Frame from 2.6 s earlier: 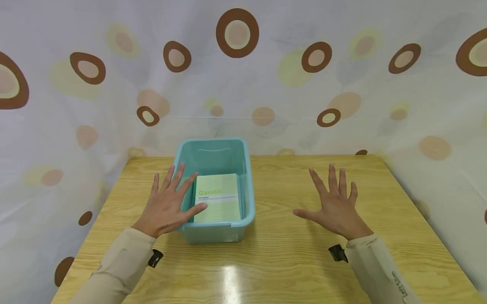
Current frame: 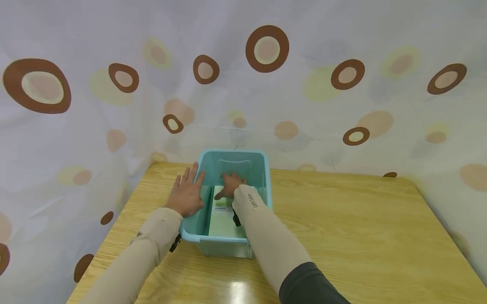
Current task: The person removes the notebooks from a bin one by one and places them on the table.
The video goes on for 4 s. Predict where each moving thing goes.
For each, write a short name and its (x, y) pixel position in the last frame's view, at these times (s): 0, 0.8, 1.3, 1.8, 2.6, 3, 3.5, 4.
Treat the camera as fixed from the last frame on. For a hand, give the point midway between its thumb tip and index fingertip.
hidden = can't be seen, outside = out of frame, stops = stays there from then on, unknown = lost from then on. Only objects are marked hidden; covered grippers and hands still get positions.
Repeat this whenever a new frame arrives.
light green notebook: (230, 212) (230, 212) (230, 212) (231, 210) (230, 209) (231, 208) (232, 206) (236, 194)
right hand: (225, 185) (226, 193) (224, 194) (221, 187) (218, 184) (215, 183) (217, 177) (220, 158)

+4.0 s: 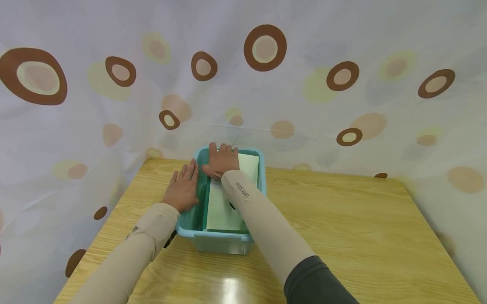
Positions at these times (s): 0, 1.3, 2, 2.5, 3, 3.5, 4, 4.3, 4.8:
light green notebook: (231, 191) (293, 154) (303, 182) (296, 198) (293, 203) (292, 205) stops
right hand: (216, 156) (280, 113) (287, 146) (279, 165) (275, 176) (272, 177) (273, 179) (274, 172) (271, 149)

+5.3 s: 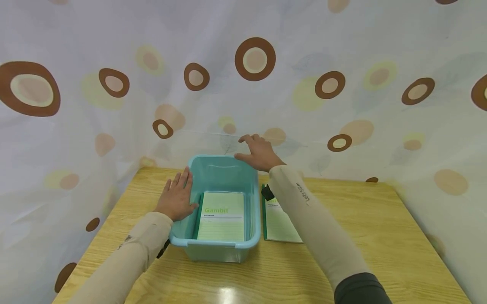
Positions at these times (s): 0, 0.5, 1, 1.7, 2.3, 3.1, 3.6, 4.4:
right hand: (243, 148) (219, 159) (212, 171) (207, 184) (210, 192) (208, 188) stops

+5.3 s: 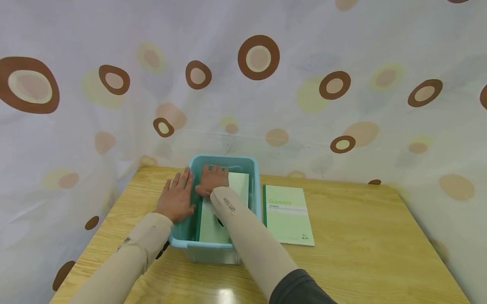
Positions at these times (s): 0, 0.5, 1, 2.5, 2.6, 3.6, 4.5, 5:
light green notebook: (223, 208) (227, 190) (230, 171) (341, 200) (346, 204) (343, 218) (336, 221) (337, 223)
right hand: (210, 173) (213, 156) (214, 131) (328, 163) (330, 167) (320, 186) (312, 190) (303, 172)

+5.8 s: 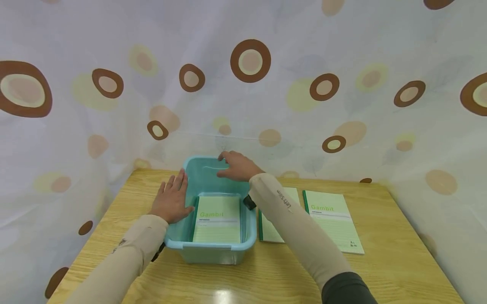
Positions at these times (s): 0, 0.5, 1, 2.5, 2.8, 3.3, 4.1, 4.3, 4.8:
light green notebook: (217, 220) (217, 220) (215, 220) (217, 216) (217, 215) (221, 205) (232, 163) (249, 167) (293, 197)
right hand: (225, 167) (208, 185) (207, 199) (202, 190) (202, 187) (208, 167) (218, 119) (234, 123) (279, 158)

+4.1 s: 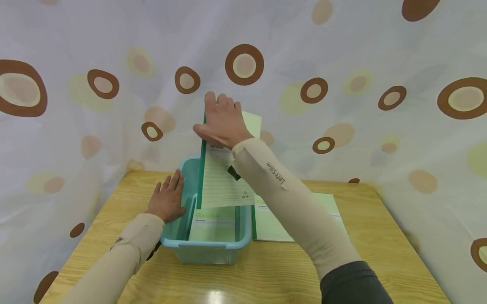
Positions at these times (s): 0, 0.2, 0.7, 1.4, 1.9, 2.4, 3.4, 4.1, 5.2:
light green notebook: (228, 160) (245, 164) (286, 193) (286, 251) (286, 260) (285, 263) (282, 259) stops
right hand: (213, 120) (229, 124) (272, 158) (266, 214) (260, 222) (259, 225) (233, 172) (209, 176) (202, 195)

